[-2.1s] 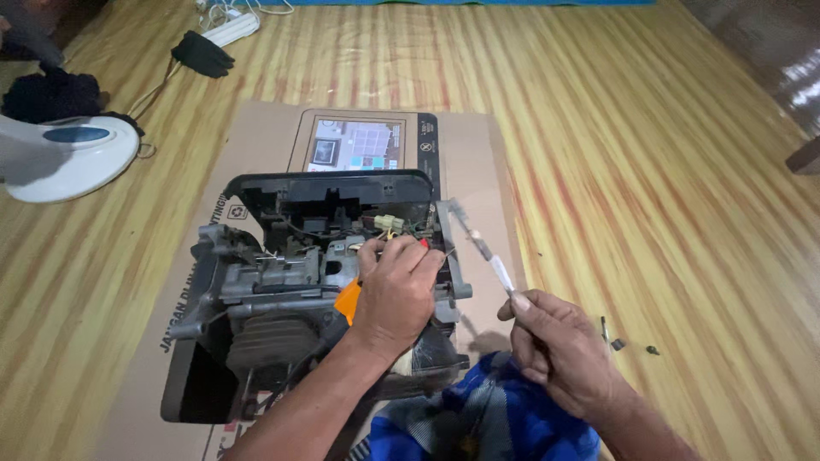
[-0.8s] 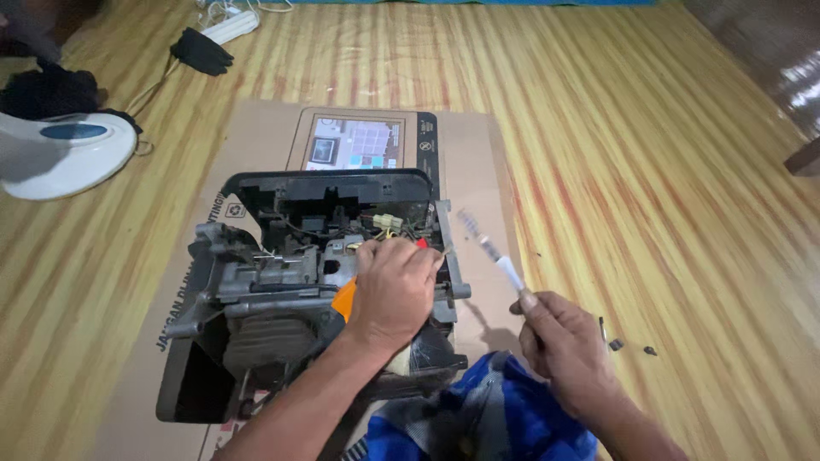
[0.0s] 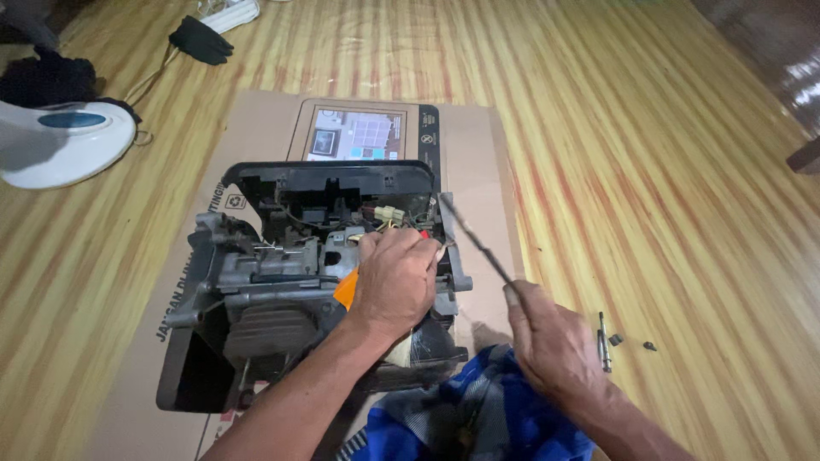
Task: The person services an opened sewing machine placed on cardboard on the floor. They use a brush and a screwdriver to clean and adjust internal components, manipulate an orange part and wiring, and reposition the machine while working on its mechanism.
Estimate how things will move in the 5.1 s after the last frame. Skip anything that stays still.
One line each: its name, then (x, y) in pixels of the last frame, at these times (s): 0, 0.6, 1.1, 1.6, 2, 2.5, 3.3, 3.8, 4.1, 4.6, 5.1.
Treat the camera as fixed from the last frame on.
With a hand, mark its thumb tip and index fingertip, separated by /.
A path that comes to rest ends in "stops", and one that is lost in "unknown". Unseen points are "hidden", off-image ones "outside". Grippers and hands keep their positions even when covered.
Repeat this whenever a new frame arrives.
flat metal file: (479, 245) (485, 244) (435, 255) (411, 270) (410, 284) (413, 283) stops
orange box-shaped part with wires: (346, 289) (346, 289) (346, 289) (346, 289) (346, 289) (366, 333) (311, 267) (325, 187) (312, 173) (306, 185) (310, 179)
left hand: (437, 259)/(436, 254) (439, 250)/(432, 245) (396, 253)/(398, 233) (384, 262)/(390, 258) (385, 276)/(387, 261) (381, 294)/(380, 278) (308, 238)/(304, 220) (316, 142)/(331, 148) (297, 134)/(319, 157) stops
right hand: (510, 299)/(513, 288) (505, 296)/(496, 298) (440, 300)/(437, 320) (400, 305)/(412, 285) (400, 240)/(391, 251) (365, 296)/(363, 287) (369, 256)/(367, 240) (352, 202)/(363, 197) (351, 193)/(353, 181) (355, 196)/(359, 190) (358, 189)/(348, 194)

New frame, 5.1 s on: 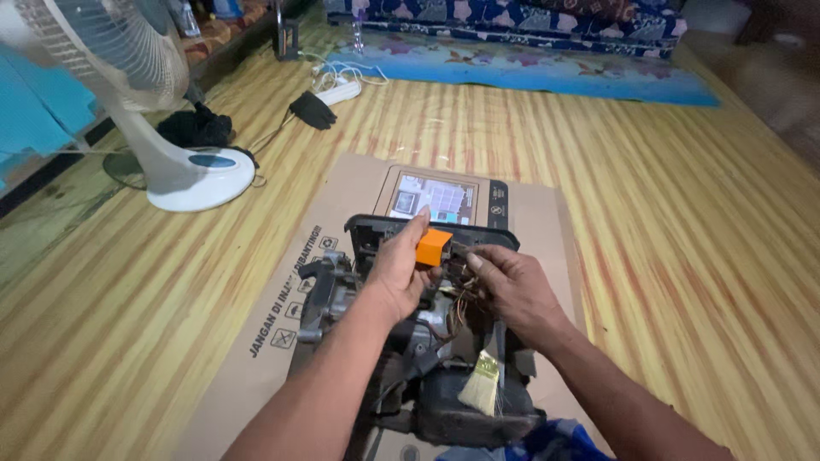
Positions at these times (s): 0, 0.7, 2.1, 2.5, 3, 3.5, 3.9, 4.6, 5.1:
orange box-shaped part with wires: (433, 247) (435, 243) (450, 244) (437, 247) (430, 248) (429, 248) (432, 250) (433, 255) (432, 260)
left hand: (422, 211)/(435, 228) (421, 204)/(437, 225) (436, 219)/(446, 227) (426, 214)/(436, 228) (397, 216)/(429, 236) (405, 225)/(430, 233) (405, 224)/(428, 237) (409, 226)/(437, 239) (395, 215)/(436, 235)
right hand: (471, 260)/(458, 262) (471, 257)/(459, 259) (469, 257)/(468, 253) (465, 271)/(469, 250) (473, 276)/(475, 268) (472, 277)/(474, 269) (471, 284)/(469, 273) (480, 264)/(483, 263) (440, 270)/(442, 247)

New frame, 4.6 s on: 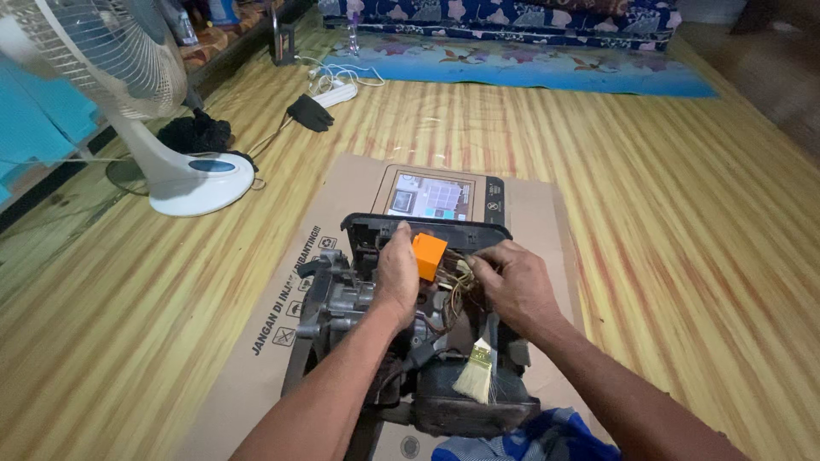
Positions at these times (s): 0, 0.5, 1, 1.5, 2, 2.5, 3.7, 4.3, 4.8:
orange box-shaped part with wires: (428, 255) (426, 260) (448, 293) stops
left hand: (403, 227)/(431, 239) (389, 217)/(430, 236) (455, 236)/(446, 264) (432, 262)/(433, 256) (447, 269)/(448, 261) (471, 265)/(471, 263) (633, 336)/(625, 329) (603, 323)/(590, 313) (612, 327)/(599, 303)
right hand: (474, 263)/(477, 262) (432, 270)/(435, 247) (450, 273)/(453, 274) (465, 288)/(458, 268) (459, 286)/(457, 273) (477, 280)/(480, 270) (651, 326)/(644, 326) (647, 334)/(645, 336) (631, 328)/(632, 328)

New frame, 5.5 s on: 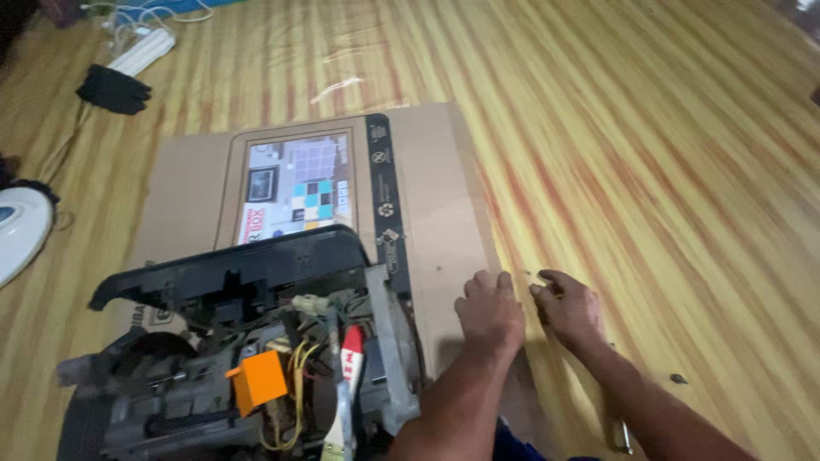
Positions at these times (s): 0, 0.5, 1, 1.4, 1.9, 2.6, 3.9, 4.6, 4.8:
left hand: (521, 303)/(504, 283) (507, 306)/(499, 285) (504, 305)/(497, 286) (516, 253)/(523, 254) (544, 240)/(544, 246) (411, 269)/(431, 289) (175, 379)/(220, 403) (183, 388)/(223, 401) (149, 381)/(191, 391)
right hand: (533, 289)/(542, 277) (543, 290)/(547, 283) (533, 275)/(535, 275) (534, 261)/(521, 264) (565, 244)/(552, 243) (444, 318)/(444, 294) (207, 403)/(237, 385) (208, 427)/(231, 402) (242, 398)/(259, 380)

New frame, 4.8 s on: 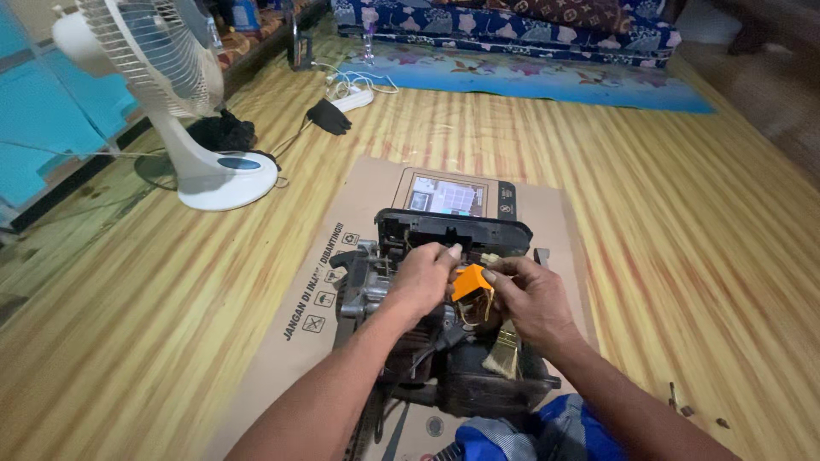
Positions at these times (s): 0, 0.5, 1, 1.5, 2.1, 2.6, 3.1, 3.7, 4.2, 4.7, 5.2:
orange box-shaped part with wires: (469, 282) (466, 281) (467, 275) (473, 262) (468, 252) (467, 253) stops
left hand: (458, 249)/(456, 269) (448, 282)/(443, 266) (461, 262)/(459, 260) (468, 250)/(472, 253) (468, 255)/(474, 242) (466, 258)/(471, 243) (469, 258)/(472, 243) (470, 261)/(474, 246) (463, 256)/(469, 241) (471, 249)/(469, 244) (470, 250)/(469, 247)
right hand: (490, 275)/(489, 276) (481, 282)/(484, 277) (478, 279)/(483, 273) (486, 260)/(489, 257) (482, 252)/(483, 252) (476, 250)/(480, 248) (478, 251)/(481, 246) (477, 251)/(483, 249) (478, 244)/(481, 244) (481, 249)/(480, 247) (479, 254)/(479, 249)

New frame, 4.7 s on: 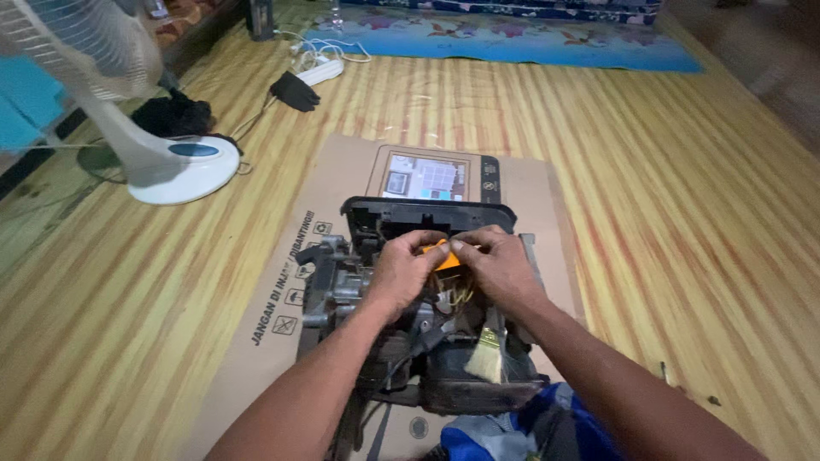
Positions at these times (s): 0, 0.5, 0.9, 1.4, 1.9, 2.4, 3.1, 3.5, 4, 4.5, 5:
orange box-shaped part with wires: (443, 255) (445, 254) (441, 244) (439, 242) (436, 241) (429, 228) (446, 252) (452, 273) (453, 276) (447, 295) (444, 287)
left hand: (446, 246)/(444, 238) (445, 246)/(445, 241) (433, 241)/(438, 228) (435, 236)/(438, 227) (430, 236)/(435, 227) (426, 222)/(432, 214) (439, 246)/(444, 236) (453, 267)/(456, 254) (452, 266)/(454, 255) (442, 284)/(444, 273) (441, 288)/(439, 268)
right hand: (457, 245)/(457, 242) (455, 250)/(456, 243) (455, 240)/(452, 235) (450, 236)/(449, 231) (447, 236)/(448, 231) (441, 229)/(443, 223) (458, 250)/(457, 240) (468, 273)/(466, 261) (466, 271)/(463, 261) (457, 285)/(456, 275) (454, 280)/(453, 269)

